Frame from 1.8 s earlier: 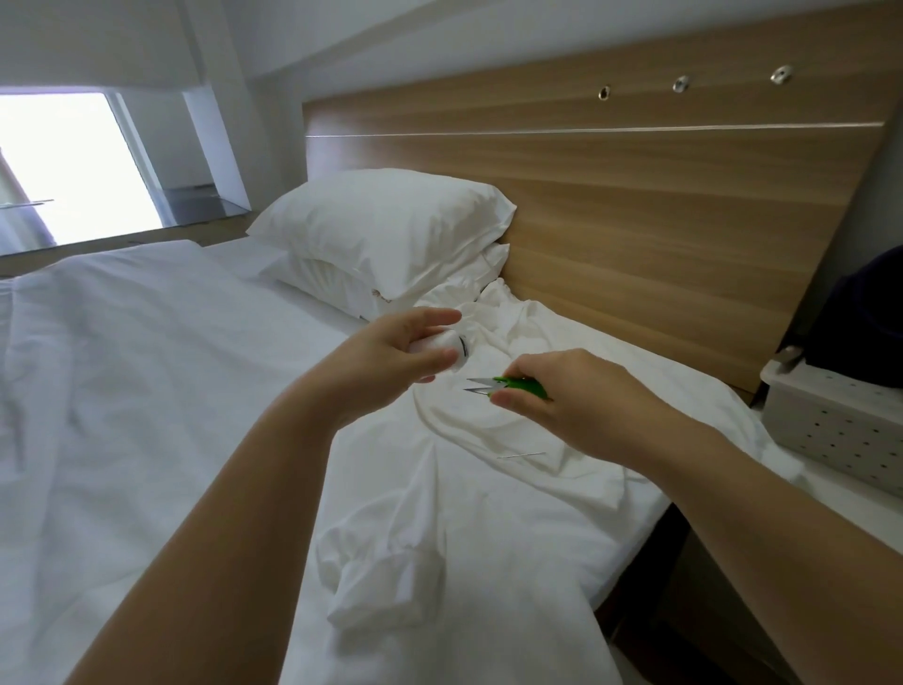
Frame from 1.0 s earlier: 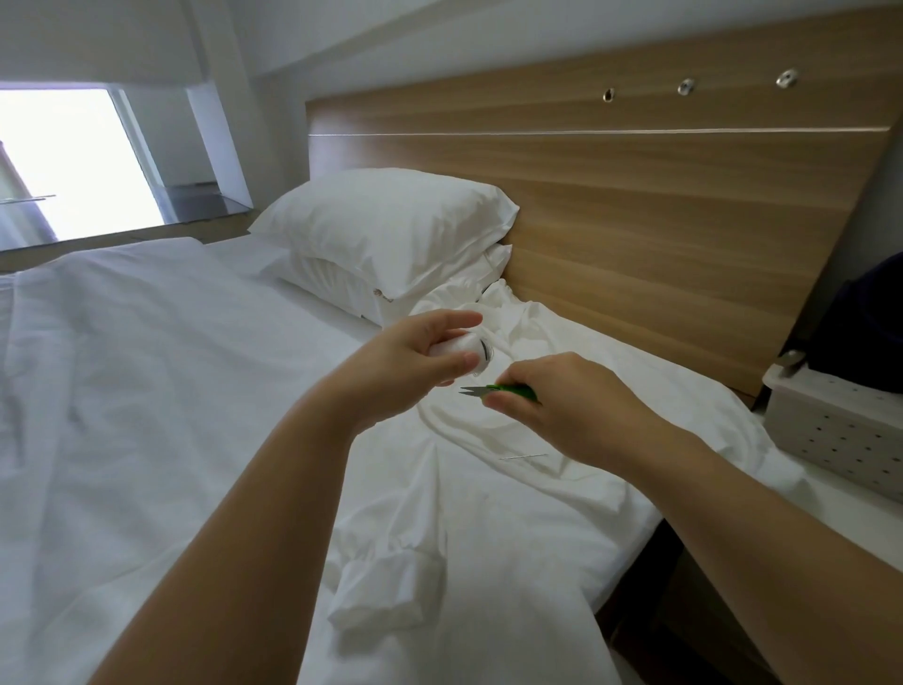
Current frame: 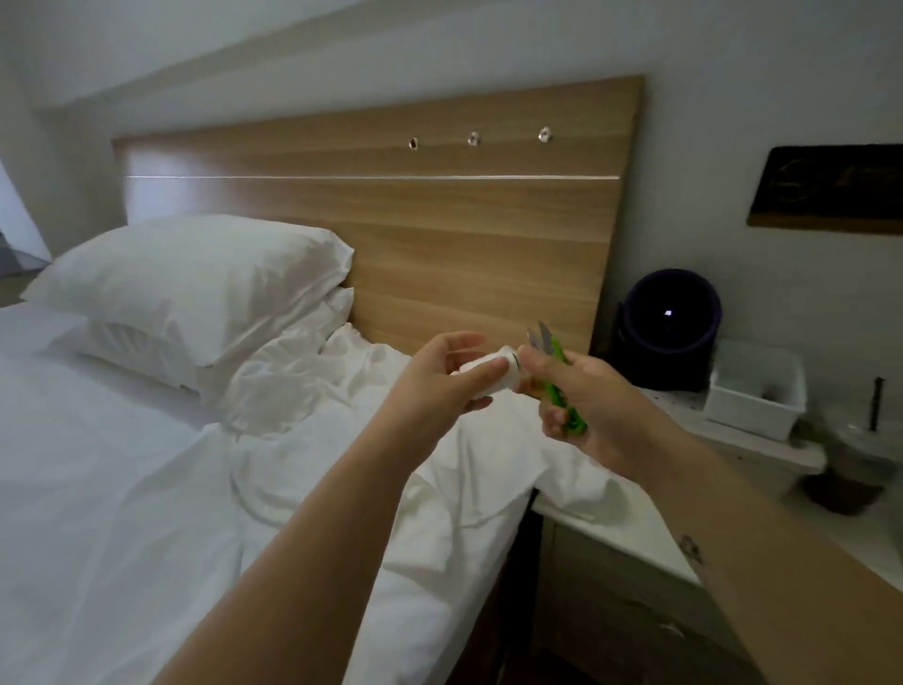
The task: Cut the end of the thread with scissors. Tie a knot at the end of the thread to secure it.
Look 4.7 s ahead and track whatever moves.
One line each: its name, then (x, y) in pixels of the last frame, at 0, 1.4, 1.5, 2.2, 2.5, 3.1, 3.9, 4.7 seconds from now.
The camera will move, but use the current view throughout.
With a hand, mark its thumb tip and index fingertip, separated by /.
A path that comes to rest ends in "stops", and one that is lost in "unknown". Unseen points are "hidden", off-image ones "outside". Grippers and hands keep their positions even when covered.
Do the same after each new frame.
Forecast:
white thread spool: (492, 370) hidden hidden (724, 399) (734, 408) (738, 422) stops
green thread scissors: (559, 379) (739, 376) (736, 375) (697, 431) (705, 430) (756, 442) (696, 504) (677, 513)
left hand: (502, 358)/(486, 338) (707, 403)/(725, 376) (706, 403)/(721, 376) (672, 462)/(677, 445) (699, 465)/(691, 442) (728, 463)/(722, 454) (674, 467)/(670, 454) (258, 524)/(279, 500)
right hand: (512, 350)/(504, 367) (740, 387)/(732, 369) (740, 392)/(730, 380) (683, 436)/(678, 427) (689, 431)/(683, 422) (745, 437)/(742, 429) (680, 499)/(682, 480) (373, 523)/(368, 527)

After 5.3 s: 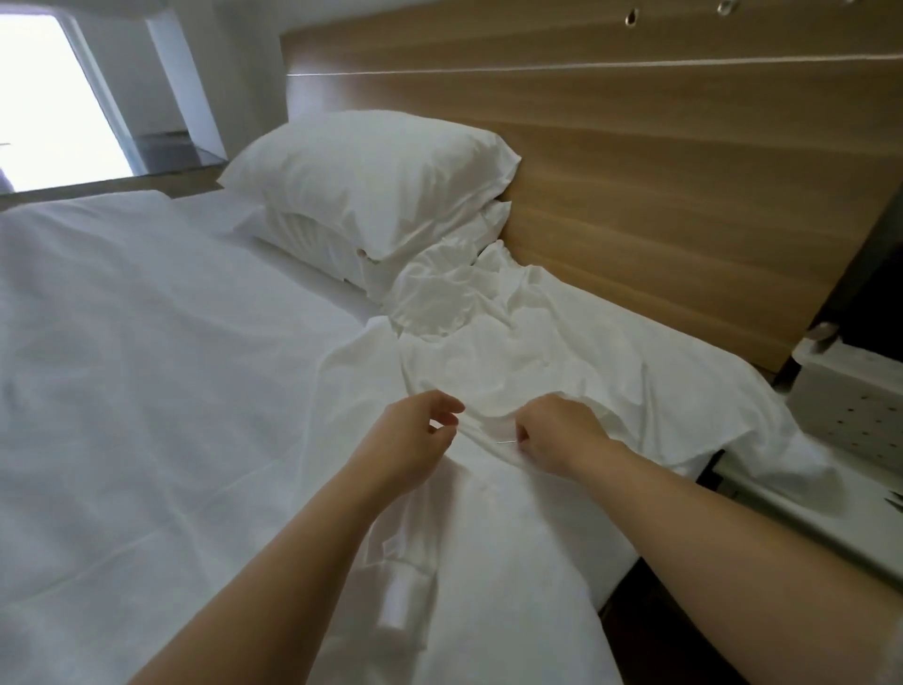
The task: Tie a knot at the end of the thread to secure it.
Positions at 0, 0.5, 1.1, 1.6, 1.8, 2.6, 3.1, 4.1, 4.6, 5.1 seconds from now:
sewing needle: (508, 442) (534, 387) (606, 233) (574, 302) (591, 317) (656, 254) (682, 338) (711, 433) hidden hidden
length of white thread: (483, 439) (563, 303) (595, 247) (541, 281) (534, 290) (469, 265) (588, 199) (553, 339) (575, 332) (599, 323)
left hand: (448, 420)/(464, 401) (570, 332)/(571, 301) (551, 246)/(599, 284) (479, 239)/(523, 270) (447, 237)/(490, 266) (340, 351)/(355, 370) (562, 258)/(577, 312) (355, 219)/(376, 233) (282, 222)/(311, 217) (533, 274)/(511, 231)
right hand: (531, 429)/(524, 436) (550, 284)/(542, 294) (614, 226)/(617, 223) (585, 334)/(571, 308) (602, 340)/(588, 318) (641, 121)/(639, 151) (594, 133)/(610, 152) (750, 440)/(759, 444) (836, 458)/(825, 461) (650, 358)/(651, 378)

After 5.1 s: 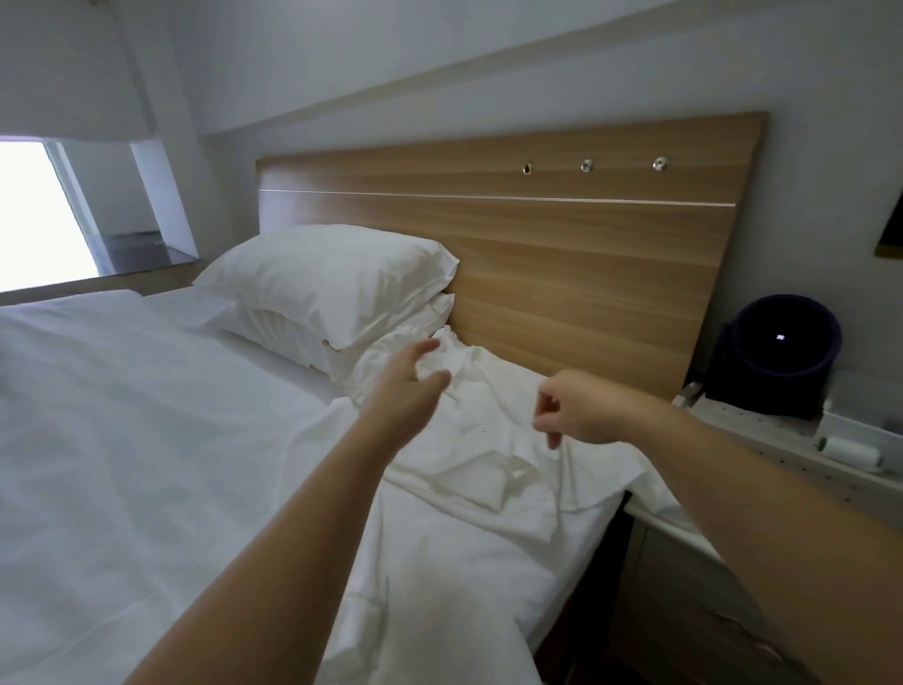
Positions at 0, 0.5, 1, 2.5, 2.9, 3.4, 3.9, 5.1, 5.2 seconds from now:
length of white thread: (492, 395) (482, 381) (430, 389) (429, 420) (436, 430) (385, 402) (393, 409) (415, 418) (414, 421)
left hand: (447, 363)/(433, 333) (456, 380)/(469, 410) (343, 361)/(359, 375) (364, 387)/(369, 410) (372, 382)/(378, 402) (373, 376)/(373, 391) (397, 379)/(400, 395) (406, 407)/(411, 438) (396, 408)/(398, 435)
right hand: (534, 418)/(536, 432) (498, 359)/(499, 368) (504, 402)/(504, 409) (494, 423)/(491, 449) (503, 455)/(503, 482) (527, 478)/(532, 502) (485, 416)/(488, 411) (435, 402)/(440, 414) (436, 403)/(442, 415)

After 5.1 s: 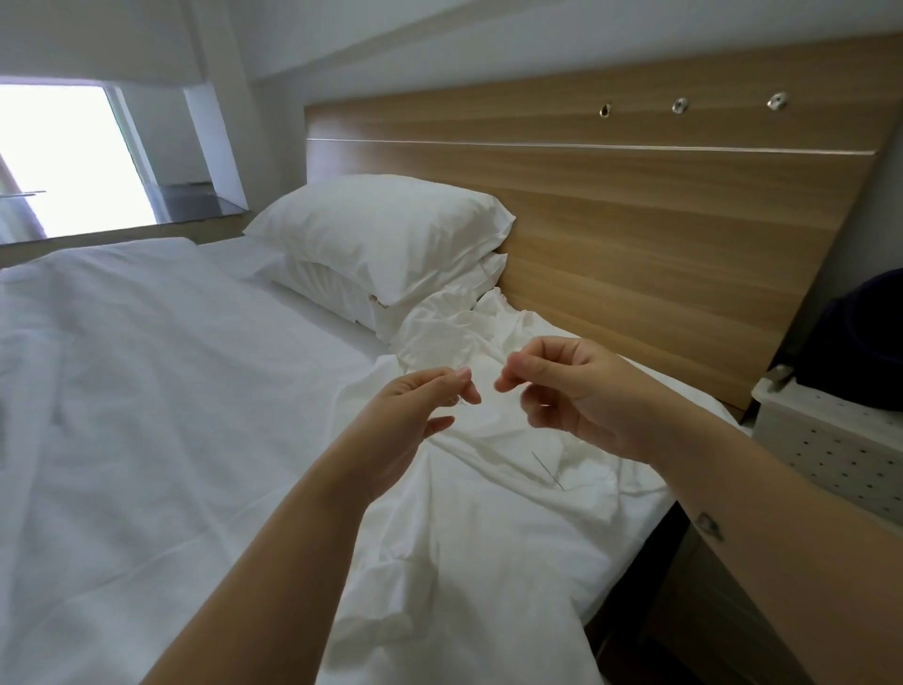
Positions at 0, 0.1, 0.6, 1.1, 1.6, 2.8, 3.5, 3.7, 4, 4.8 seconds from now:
length of white thread: (485, 381) (483, 384) (518, 387) (510, 398) (477, 412) (522, 438) (500, 430) (485, 434) (492, 434) (506, 431)
left hand: (475, 369)/(480, 403) (461, 369)/(463, 399) (364, 374)/(376, 379) (502, 389)/(525, 420) (450, 367)/(456, 367) (526, 449)/(535, 453) (496, 427)/(506, 431) (491, 424)/(500, 429) (490, 422)/(500, 426) (466, 393)/(536, 440)
right hand: (510, 364)/(514, 379) (510, 366)/(515, 381) (520, 371)/(529, 389) (508, 386)/(518, 405) (497, 448)/(517, 465) (559, 348)/(495, 385) (519, 373)/(493, 389) (515, 403)/(505, 406) (503, 432)/(503, 441) (508, 427)/(503, 434)

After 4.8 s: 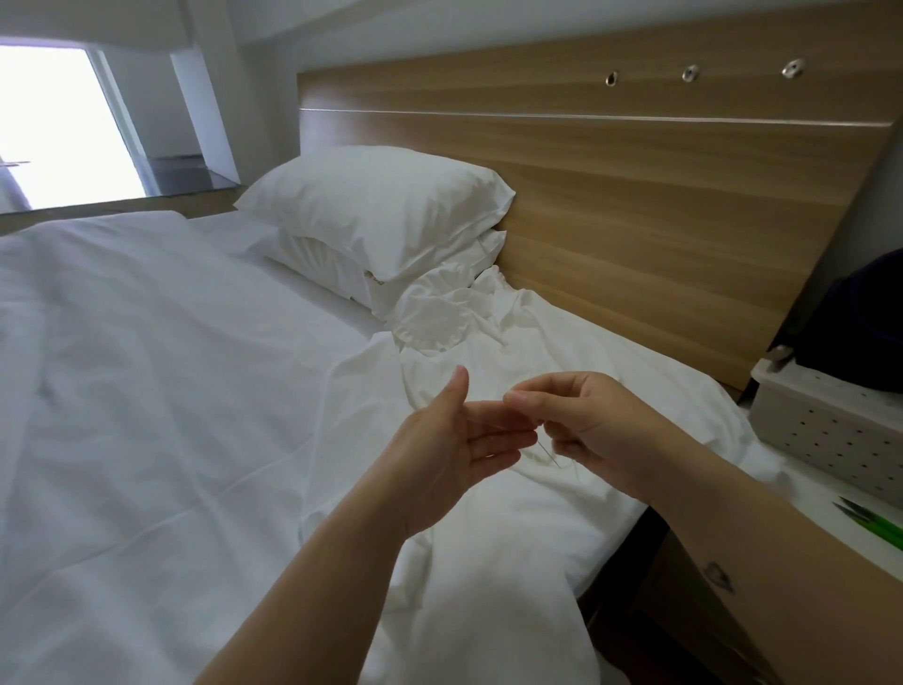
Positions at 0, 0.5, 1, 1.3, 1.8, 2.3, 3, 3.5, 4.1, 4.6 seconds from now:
length of white thread: (504, 405) (487, 425) (481, 434) (480, 432) (482, 435) (497, 409) (503, 406) (509, 405) (475, 336) (446, 270)
left hand: (463, 367)/(534, 415) (429, 358)/(553, 409) (429, 356)/(548, 418) (426, 354)/(546, 414) (427, 353)/(547, 409) (443, 354)/(500, 394) (508, 406)/(515, 397) (510, 401)/(518, 403) (500, 303)/(503, 316) (412, 208)/(436, 220)
right hand: (506, 401)/(501, 408) (486, 422)/(486, 423) (483, 453)/(474, 451) (483, 448)/(478, 442) (481, 450)/(473, 445) (493, 405)/(491, 418) (501, 413)/(484, 423) (498, 416)/(498, 430) (466, 344)/(456, 344) (492, 398)/(484, 400)

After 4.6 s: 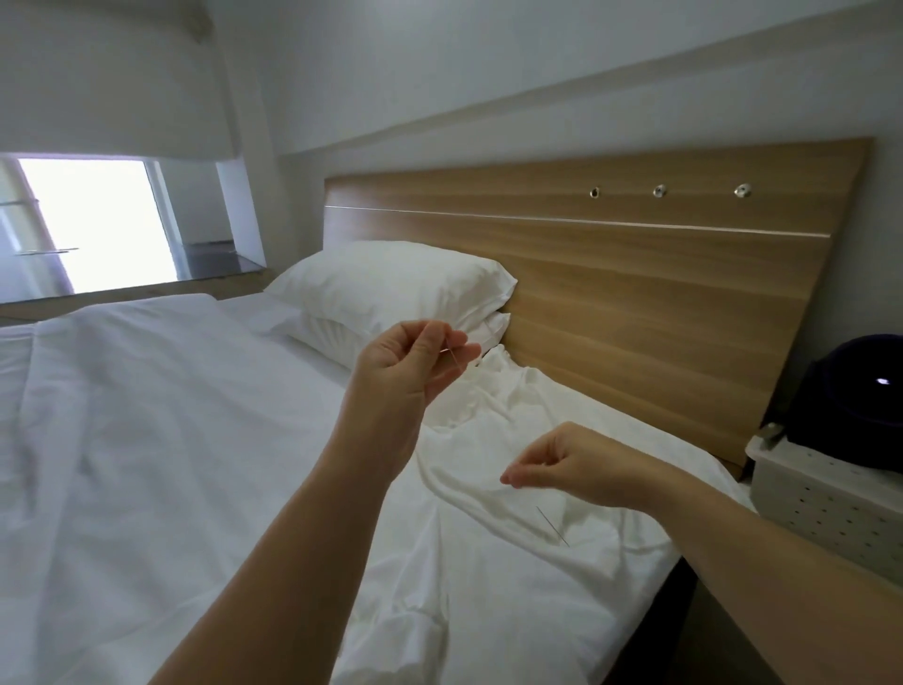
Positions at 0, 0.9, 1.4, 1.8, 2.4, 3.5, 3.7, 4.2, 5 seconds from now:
length of white thread: (461, 370) (490, 395) (503, 414) (512, 427) (538, 456) (663, 505) (680, 508) (712, 521) (660, 504)
left hand: (436, 325)/(455, 336) (487, 394)/(507, 381) (501, 411)/(517, 413) (492, 405)/(501, 412) (540, 465)/(543, 472) (654, 499)/(662, 501) (668, 500)/(675, 499) (704, 517)/(710, 521) (640, 500)/(642, 451)
right hand: (502, 478)/(495, 480) (497, 401)/(485, 405) (500, 432)/(499, 437) (518, 434)/(524, 443) (526, 440)/(528, 453) (658, 500)/(661, 507) (685, 509)/(678, 510) (721, 466)/(683, 443) (650, 495)/(659, 494)

